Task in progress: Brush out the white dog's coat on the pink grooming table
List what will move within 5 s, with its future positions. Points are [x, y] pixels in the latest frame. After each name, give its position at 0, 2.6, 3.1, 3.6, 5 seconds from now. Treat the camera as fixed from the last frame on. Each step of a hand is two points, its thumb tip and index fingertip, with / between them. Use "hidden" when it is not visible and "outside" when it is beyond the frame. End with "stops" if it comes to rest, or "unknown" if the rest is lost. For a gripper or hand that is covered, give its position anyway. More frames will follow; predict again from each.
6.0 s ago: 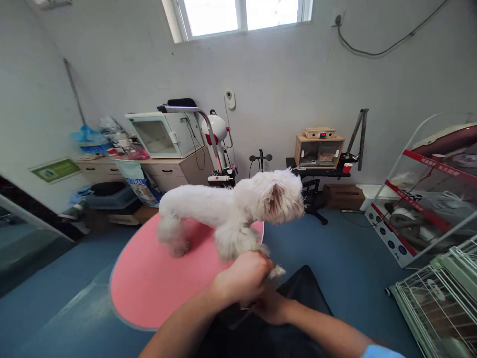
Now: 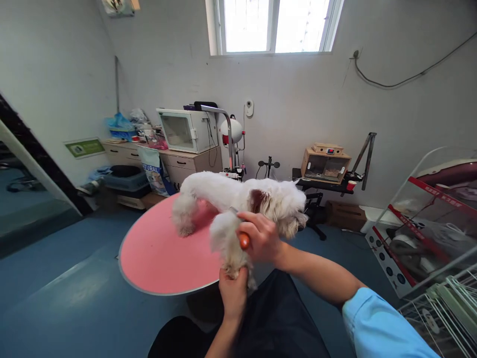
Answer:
slicker brush with orange wooden handle: [242, 235] [256, 290] [274, 280] hidden [235, 253]
left hand: [245, 264]/[237, 259] [242, 256]/[240, 258] [261, 253]/[266, 250] [246, 239]/[251, 236] [234, 232]/[225, 247]
right hand: [234, 244]/[231, 241] [257, 279]/[255, 276] [278, 263]/[269, 260] outside [233, 265]/[228, 266]

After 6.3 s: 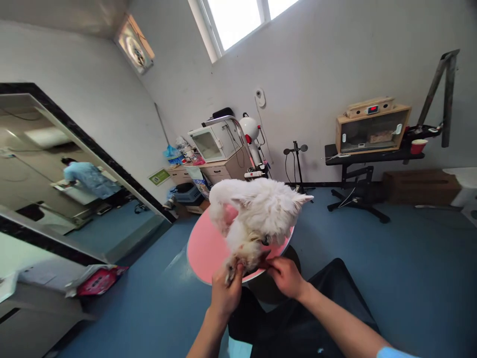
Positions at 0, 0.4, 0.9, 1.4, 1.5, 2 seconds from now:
slicker brush with orange wooden handle: [263, 264] [261, 256] [285, 278] [296, 266] [294, 270] [295, 271]
fluffy white dog: [253, 213] [251, 211] [256, 215] [261, 208] [263, 208] [264, 205]
left hand: [240, 260]/[242, 270] [234, 264]/[238, 270] [255, 276]/[259, 262] [266, 271]/[269, 271] [274, 267]/[279, 269] [273, 251]/[281, 246]
right hand: [265, 261]/[257, 261] [262, 264]/[254, 263] [273, 284]/[277, 292] [280, 270]/[283, 272] [281, 275]/[284, 275] [284, 271]/[290, 275]

